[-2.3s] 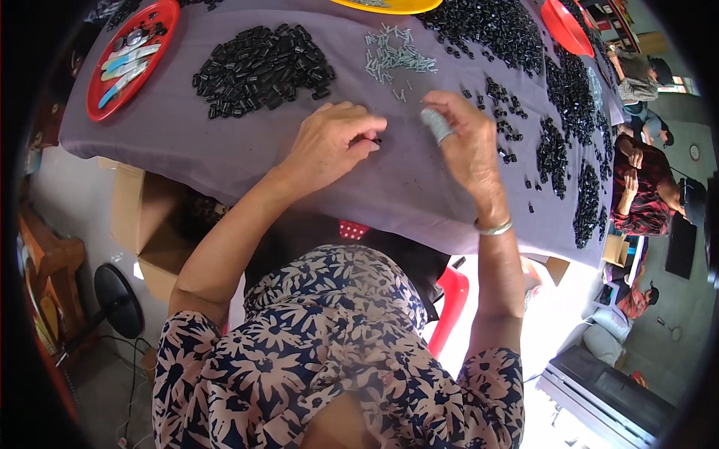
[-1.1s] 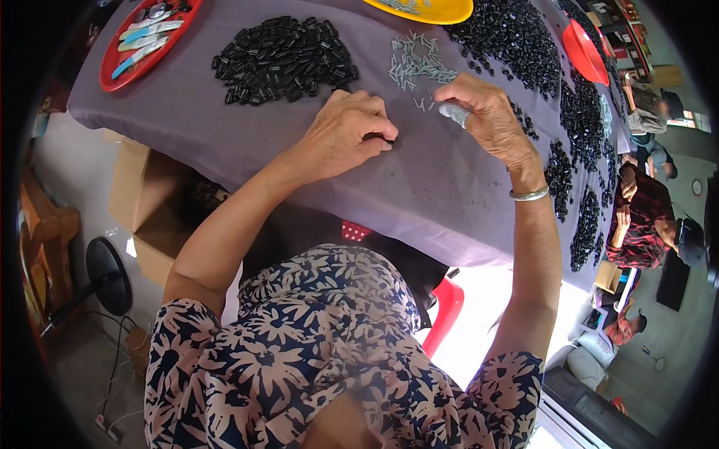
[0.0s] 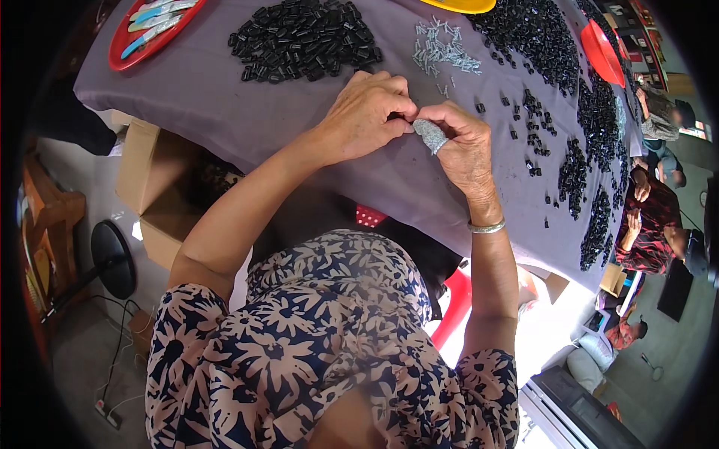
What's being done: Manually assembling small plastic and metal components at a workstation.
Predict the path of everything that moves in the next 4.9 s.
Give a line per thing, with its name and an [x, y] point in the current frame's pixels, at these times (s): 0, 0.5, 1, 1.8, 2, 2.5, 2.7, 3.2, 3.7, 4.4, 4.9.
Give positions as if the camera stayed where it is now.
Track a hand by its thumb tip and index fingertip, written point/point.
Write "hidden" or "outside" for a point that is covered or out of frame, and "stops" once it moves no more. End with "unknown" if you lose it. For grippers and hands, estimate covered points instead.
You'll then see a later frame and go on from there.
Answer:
small black plastic piece: [409, 121] [410, 124] [406, 124] [398, 128] [396, 129] [395, 134] [402, 133] [409, 132] [410, 129] [410, 132] [403, 121]
small black plastic piece: hidden hidden hidden hidden hidden hidden hidden [427, 129] [412, 128] [412, 132] hidden
small metal pin: [412, 122] [415, 124] [411, 123] [401, 128] [398, 130] [397, 135] [401, 134] [412, 132] hidden hidden hidden
left hand: [404, 128]/[405, 121] [402, 129]/[403, 122] [399, 129]/[402, 122] [388, 132]/[392, 120] [390, 134]/[392, 123] [387, 141]/[394, 131] [396, 138]/[399, 129] [405, 139]/[405, 133] [407, 140]/[402, 127] [408, 142]/[403, 129] [400, 142]/[396, 134]
right hand: [415, 127]/[416, 117] [423, 125]/[425, 116] [429, 126]/[422, 115] [416, 136]/[408, 123] [447, 135]/[443, 121] [532, 174]/[530, 158] [525, 166]/[529, 155] [438, 140]/[434, 122] [426, 133]/[417, 120] [422, 134]/[419, 131] [414, 145]/[413, 139]

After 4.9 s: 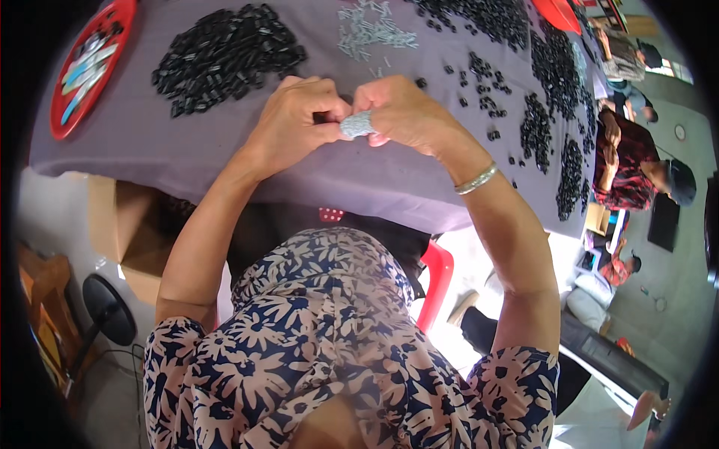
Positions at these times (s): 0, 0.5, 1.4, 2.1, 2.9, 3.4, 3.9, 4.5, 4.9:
small black plastic piece: [349, 115] [352, 108] hidden hidden hidden hidden hidden hidden [286, 73]
left hand: [343, 132]/[337, 125] [329, 105]/[331, 95] [255, 60]/[253, 40] [235, 52]/[237, 32] [283, 76]/[284, 69] [274, 72]/[275, 64] [280, 78]/[279, 73] [318, 104]/[319, 98] [313, 112]/[319, 102]
right hand: [359, 131]/[357, 125] [450, 101]/[446, 110] [468, 171]/[464, 172] [470, 165]/[465, 169] [498, 144]/[476, 176] [481, 171]/[458, 188] [472, 172]/[463, 185] [512, 163]/[511, 163] [491, 158]/[505, 147]

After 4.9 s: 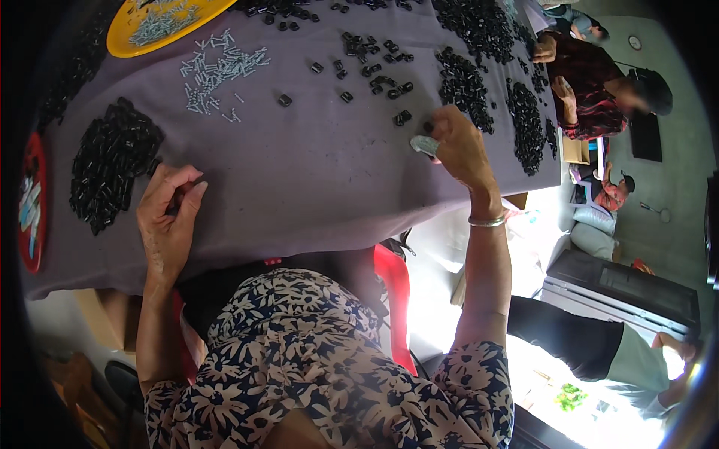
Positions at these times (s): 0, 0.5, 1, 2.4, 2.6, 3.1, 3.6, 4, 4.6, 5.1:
small black plastic piece: hidden hidden hidden hidden hidden [320, 121] [250, 182] [250, 177] [250, 170] [250, 164]
left hand: [198, 184]/[197, 173] [204, 185]/[202, 173] [206, 183]/[203, 174] [211, 182]/[208, 167] [212, 180]/[209, 165] [213, 177]/[208, 160] [253, 199]/[254, 173] [258, 183]/[257, 168] [255, 179]/[251, 172] [253, 174]/[245, 167]
right hand: [419, 139]/[433, 120] [414, 87]/[409, 73] [441, 76]/[438, 68] [414, 85]/[409, 77] [414, 87]/[408, 80] [327, 122]/[325, 112] [253, 194]/[251, 186] [280, 95]/[276, 91] [262, 89]/[265, 85] [263, 153]/[263, 144]

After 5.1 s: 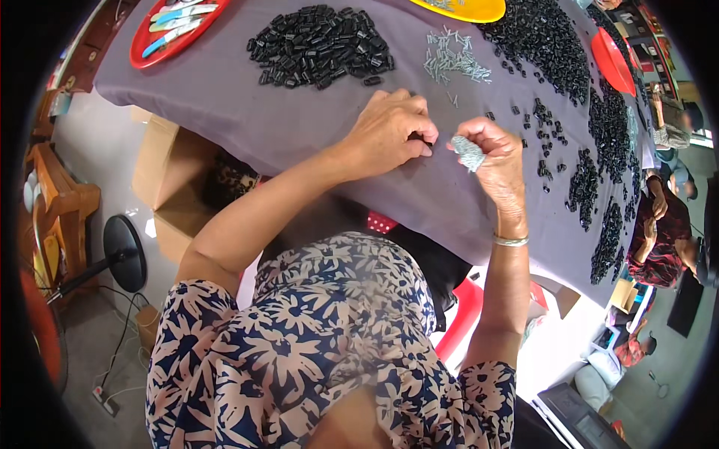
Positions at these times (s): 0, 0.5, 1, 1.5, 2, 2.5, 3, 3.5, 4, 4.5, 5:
small black plastic piece: [490, 116] [490, 116] [490, 116] [490, 116] [489, 121] [445, 138] [436, 144] hidden hidden hidden hidden
small metal pin: [451, 143] [433, 146] [434, 147] [435, 148] [436, 148] [439, 146] hidden hidden hidden hidden hidden
left hand: [426, 154]/[424, 144] [429, 157]/[424, 146] [421, 153]/[422, 144] [416, 150]/[422, 144] [422, 153]/[426, 146] [429, 151]/[429, 146] [430, 153]/[429, 144] [427, 158]/[440, 136] [421, 156]/[441, 121] [422, 166]/[439, 130] [369, 90]/[376, 73]
right hand: [449, 144]/[454, 137] [437, 150]/[439, 141] [427, 149]/[432, 140] [432, 150]/[434, 141] [502, 133]/[495, 115] [446, 145]/[451, 136] [441, 147]/[445, 138] [438, 153]/[441, 147] [427, 152]/[438, 155] [421, 169]/[430, 163] [540, 136]/[544, 127]

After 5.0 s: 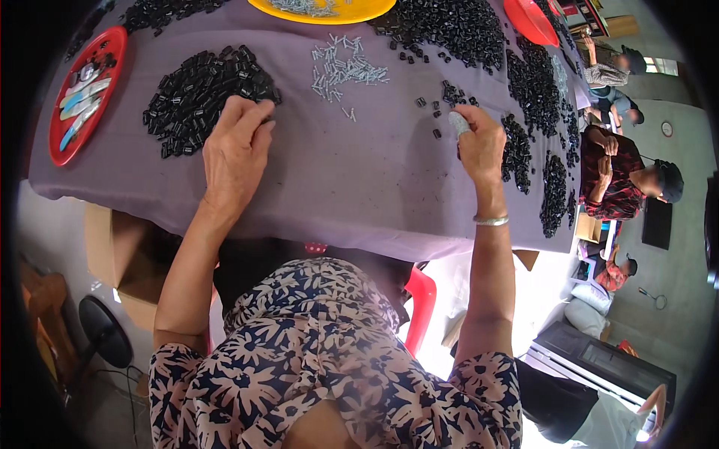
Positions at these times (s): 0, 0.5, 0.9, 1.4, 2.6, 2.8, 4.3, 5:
small metal pin: hidden hidden hidden hidden [371, 115] [369, 117] hidden [340, 156]
left hand: [269, 125]/[270, 106] [324, 168]/[331, 149] [332, 177]/[337, 146] [321, 174]/[328, 161] [322, 163]/[325, 156] [323, 163]/[325, 157] [323, 162]/[326, 156] [331, 163]/[329, 159]
right hand: [455, 116]/[457, 106] [435, 114]/[441, 106] [343, 170]/[343, 161] [370, 120]/[368, 108] [383, 113]/[381, 97] [380, 118]/[379, 107] [400, 109]/[399, 103] [351, 157]/[344, 146]

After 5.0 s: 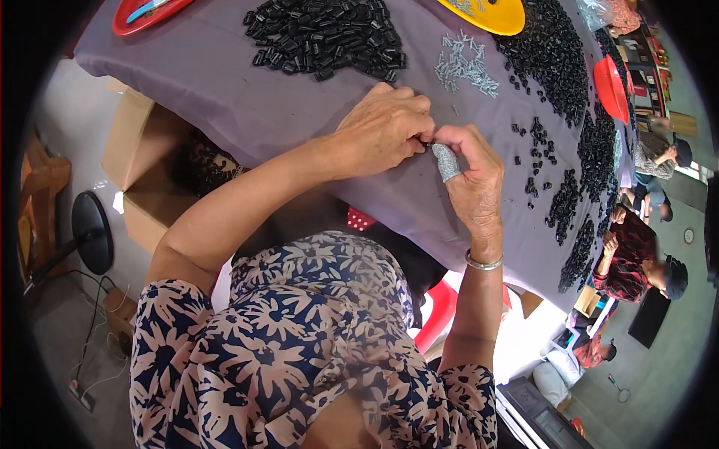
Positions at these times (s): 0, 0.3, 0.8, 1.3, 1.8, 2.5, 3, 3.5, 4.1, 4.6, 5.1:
left hand: [416, 148]/[417, 143] [416, 146]/[421, 141] [411, 140]/[419, 133] [417, 147]/[418, 139] [422, 146]/[422, 138] [423, 145]/[422, 132] [423, 146]/[422, 133] [421, 147]/[425, 139] [415, 158]/[447, 128] [412, 169]/[441, 135] [389, 110]/[401, 96]
right hand: [440, 150]/[441, 137] [445, 147]/[445, 118] [437, 138]/[440, 115] [525, 162]/[526, 147] [522, 172]/[520, 156] [442, 141]/[439, 129] [439, 144]/[439, 135] [440, 150]/[442, 143] [429, 150]/[438, 149] [414, 172]/[421, 174] [463, 185]/[463, 178]

